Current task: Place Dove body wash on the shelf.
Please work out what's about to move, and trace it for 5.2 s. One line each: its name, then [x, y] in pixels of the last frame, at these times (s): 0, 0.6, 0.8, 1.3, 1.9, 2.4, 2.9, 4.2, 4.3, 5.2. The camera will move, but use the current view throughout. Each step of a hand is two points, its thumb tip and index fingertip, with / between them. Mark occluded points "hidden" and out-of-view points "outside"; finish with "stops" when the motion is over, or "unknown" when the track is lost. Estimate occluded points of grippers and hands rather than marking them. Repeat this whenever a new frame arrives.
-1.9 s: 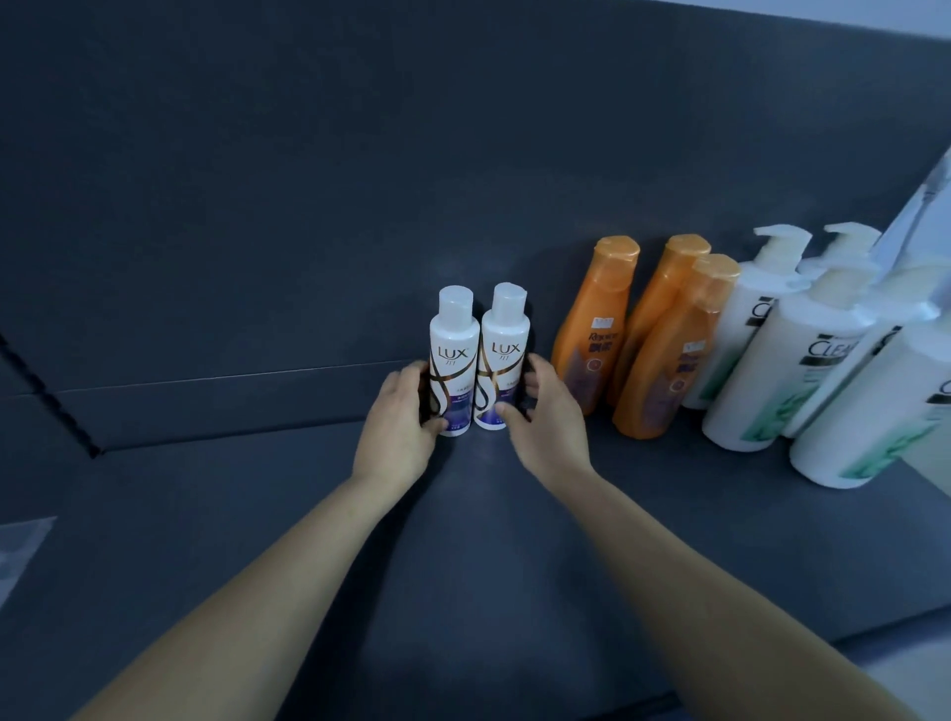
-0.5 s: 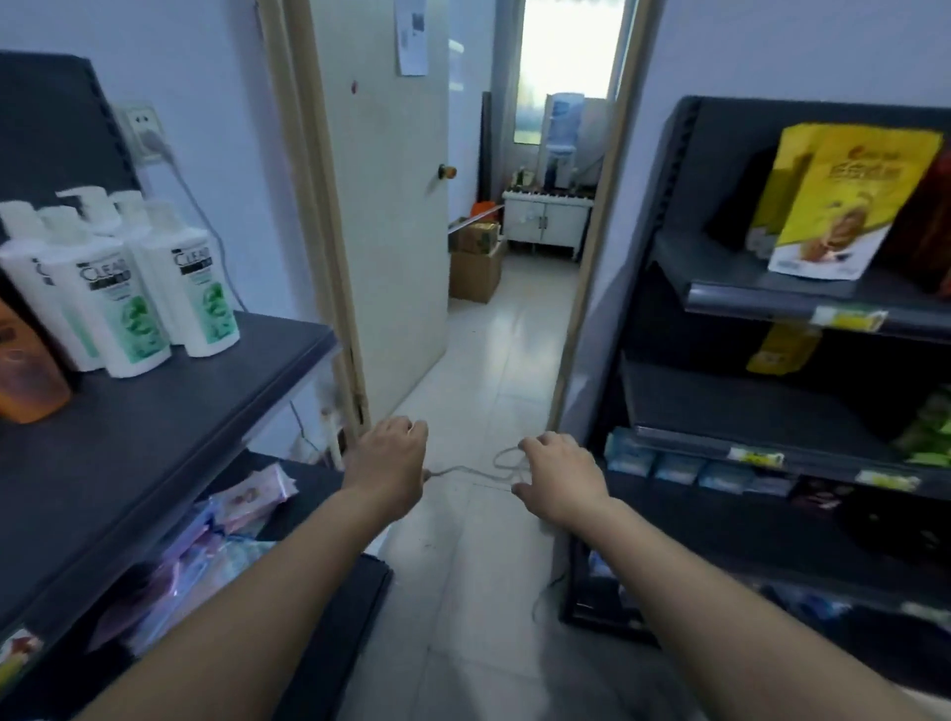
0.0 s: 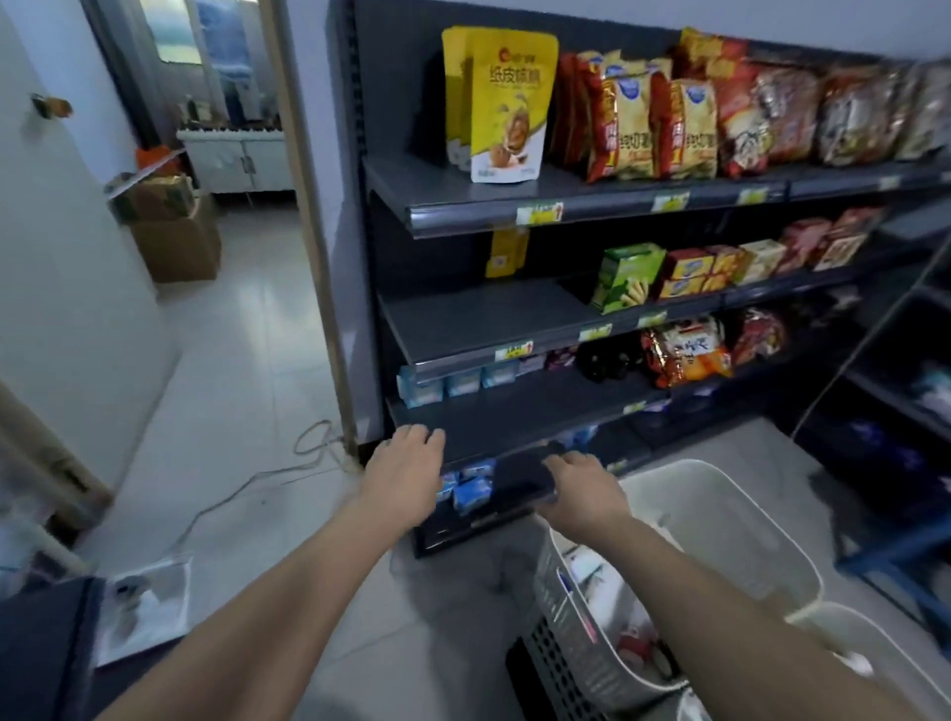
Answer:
white and blue Dove bottle: hidden [544, 606] [544, 606] [544, 606] [546, 650] [577, 634] [578, 562] outside outside hidden
white and blue Dove bottle: hidden [683, 640] [683, 640] [703, 619] [682, 633] [680, 597] [677, 524] outside outside hidden
left hand: [444, 473]/[438, 431] [613, 518]/[617, 497] [619, 542]/[622, 524] [595, 564]/[596, 549] [598, 582]/[592, 566] [628, 572]/[627, 564] [629, 515]/[625, 508] unknown
right hand: [534, 504]/[546, 466] [678, 577]/[690, 549] [688, 595]/[700, 573] [687, 601]/[710, 610] [670, 619]/[688, 626] [670, 582]/[682, 593] [671, 520]/[666, 514] outside outside unknown

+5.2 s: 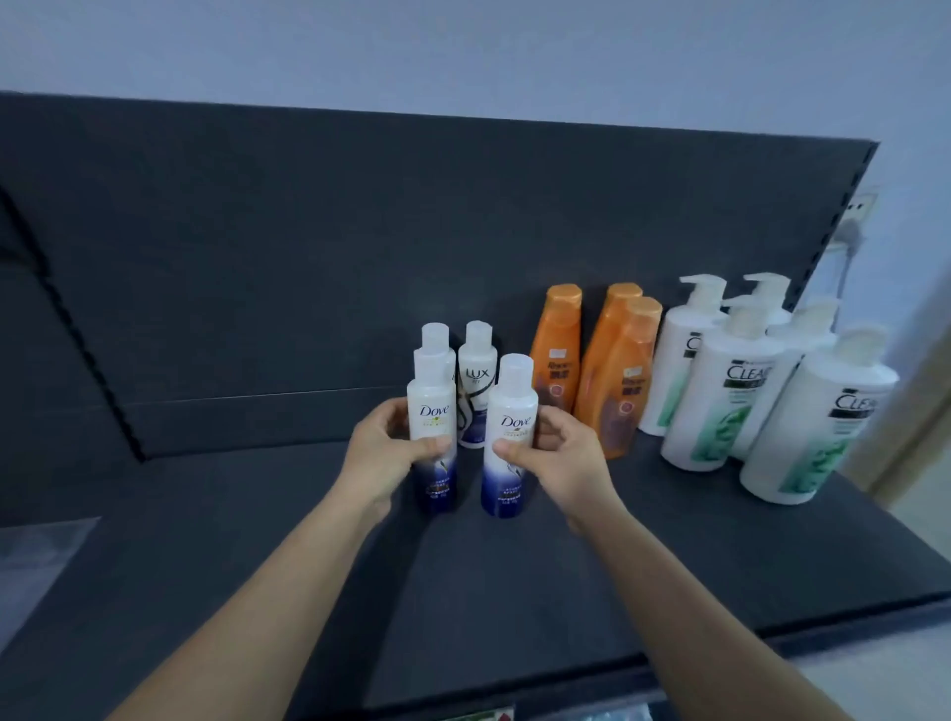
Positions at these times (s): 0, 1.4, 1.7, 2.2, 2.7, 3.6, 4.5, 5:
white and blue Dove bottle: [432, 434] [443, 405] [440, 396] stops
white and blue Dove bottle: [510, 436] [485, 401] [484, 393] stops
left hand: [449, 446]/[431, 408] [448, 442]/[432, 407] [451, 453]/[440, 417] [488, 529]/[462, 491] outside unknown
right hand: [495, 451]/[508, 418] [471, 445]/[489, 413] [487, 455]/[512, 409] [578, 549]/[603, 504] outside unknown

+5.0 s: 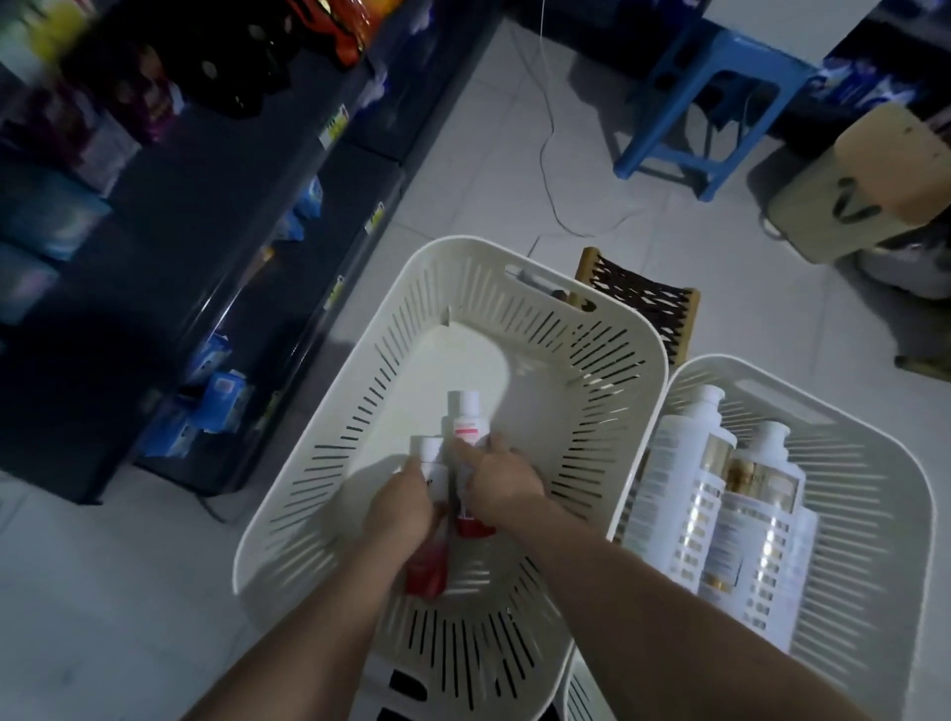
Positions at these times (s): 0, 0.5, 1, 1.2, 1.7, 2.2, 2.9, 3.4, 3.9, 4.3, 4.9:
white and pink Dove bottle: [428, 517] [425, 506] [403, 552] [330, 676] hidden hidden hidden hidden hidden hidden hidden
white and pink Dove bottle: [471, 464] [494, 463] [490, 479] [456, 544] hidden hidden hidden hidden hidden hidden hidden
left hand: [436, 481]/[423, 467] [447, 484]/[417, 470] [410, 507]/[394, 491] [271, 609]/[304, 575] unknown
right hand: [474, 481]/[454, 447] [480, 462]/[493, 394] [443, 463]/[458, 447] [406, 539]/[415, 516] unknown

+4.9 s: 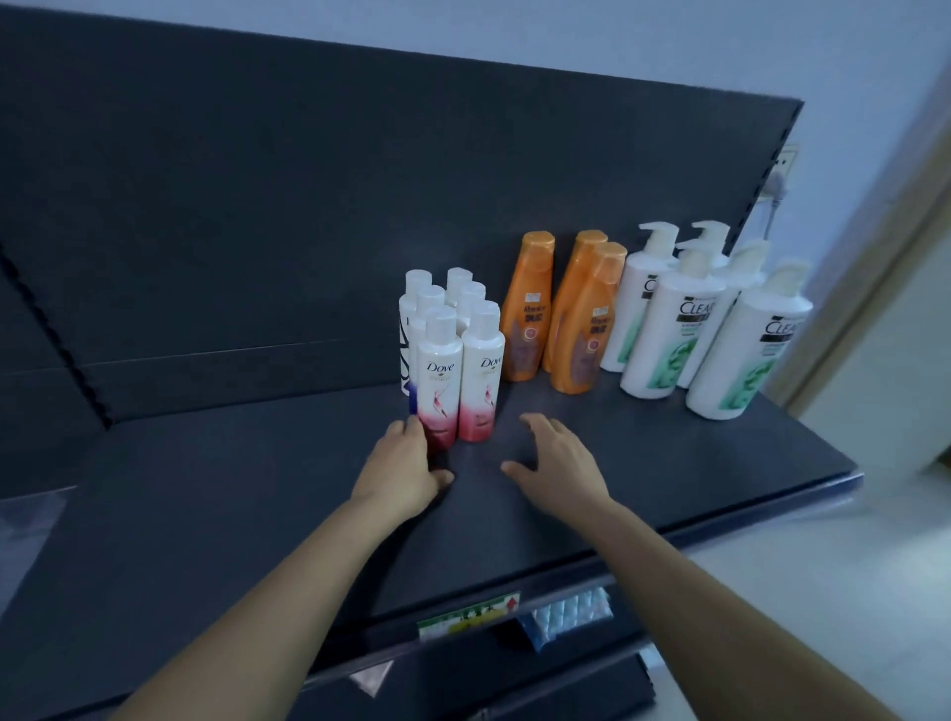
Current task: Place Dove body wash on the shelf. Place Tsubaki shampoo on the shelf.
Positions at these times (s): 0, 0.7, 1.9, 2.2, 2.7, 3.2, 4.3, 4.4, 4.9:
left hand: [453, 474]/[424, 434] [736, 649]/[726, 561] unknown
right hand: [504, 460]/[523, 413] outside/[868, 663] unknown

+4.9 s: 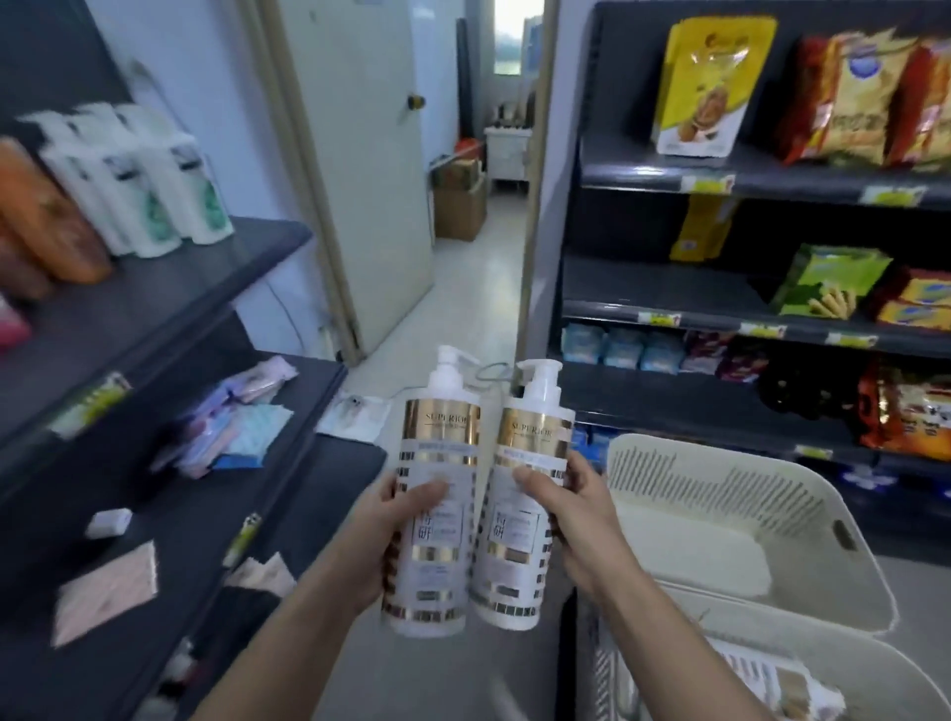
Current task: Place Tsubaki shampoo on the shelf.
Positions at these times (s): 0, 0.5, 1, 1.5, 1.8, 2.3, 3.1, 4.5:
white and gold pump bottle: [432, 501] outside outside outside outside outside outside outside
white and gold pump bottle: [522, 501] [194, 386] outside outside outside outside outside outside
left hand: [447, 494]/[454, 485] [56, 415]/[94, 395] outside outside outside outside outside [151, 380]/[124, 340]
right hand: [510, 480]/[525, 454] [218, 382]/[241, 346] outside outside outside outside outside [251, 361]/[253, 331]

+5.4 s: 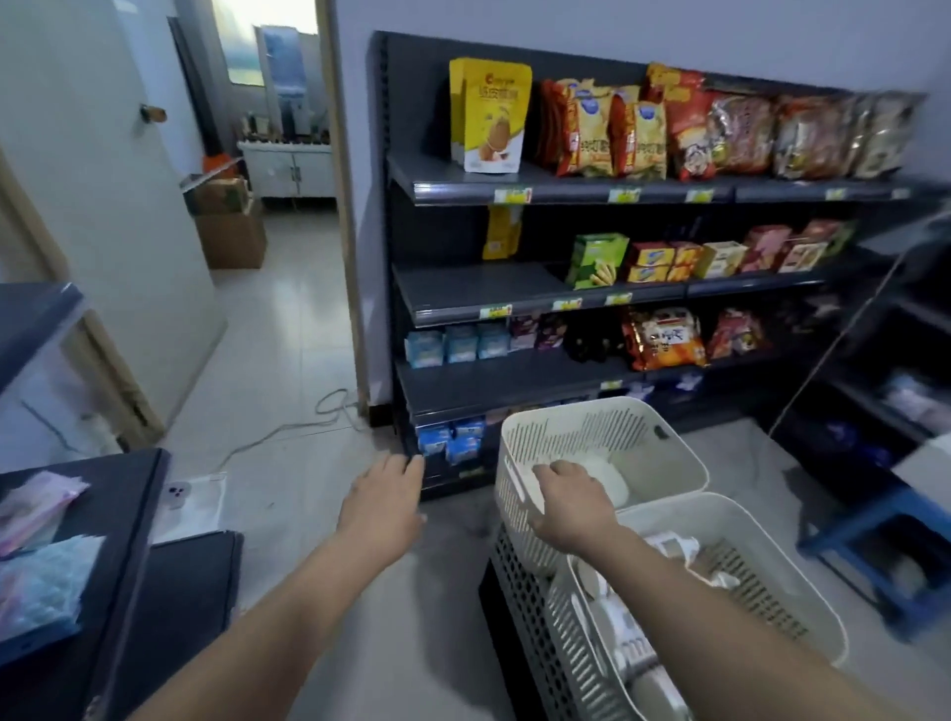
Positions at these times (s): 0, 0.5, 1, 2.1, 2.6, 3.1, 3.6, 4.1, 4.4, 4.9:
white and gold pump bottle: hidden [627, 626] [627, 626] [619, 677] [592, 700] [607, 692] [591, 606] [422, 649] outside outside
white and gold pump bottle: hidden [699, 685] [699, 685] [673, 676] [683, 674] [712, 654] [731, 585] [597, 590] [420, 679] outside
left hand: [429, 505]/[422, 455] [610, 544]/[613, 495] [678, 603]/[667, 564] [640, 632]/[632, 593] [669, 603]/[650, 615] [691, 593]/[678, 609] [722, 560]/[706, 573] [585, 609]/[528, 602] outside unknown
right hand: [529, 507]/[537, 475] [703, 589]/[712, 544] [753, 640]/[749, 611] [681, 634]/[689, 652] [700, 615]/[692, 639] [709, 592]/[710, 624] [717, 508]/[695, 534] [548, 532]/[541, 519] [352, 670]/[350, 593] unknown

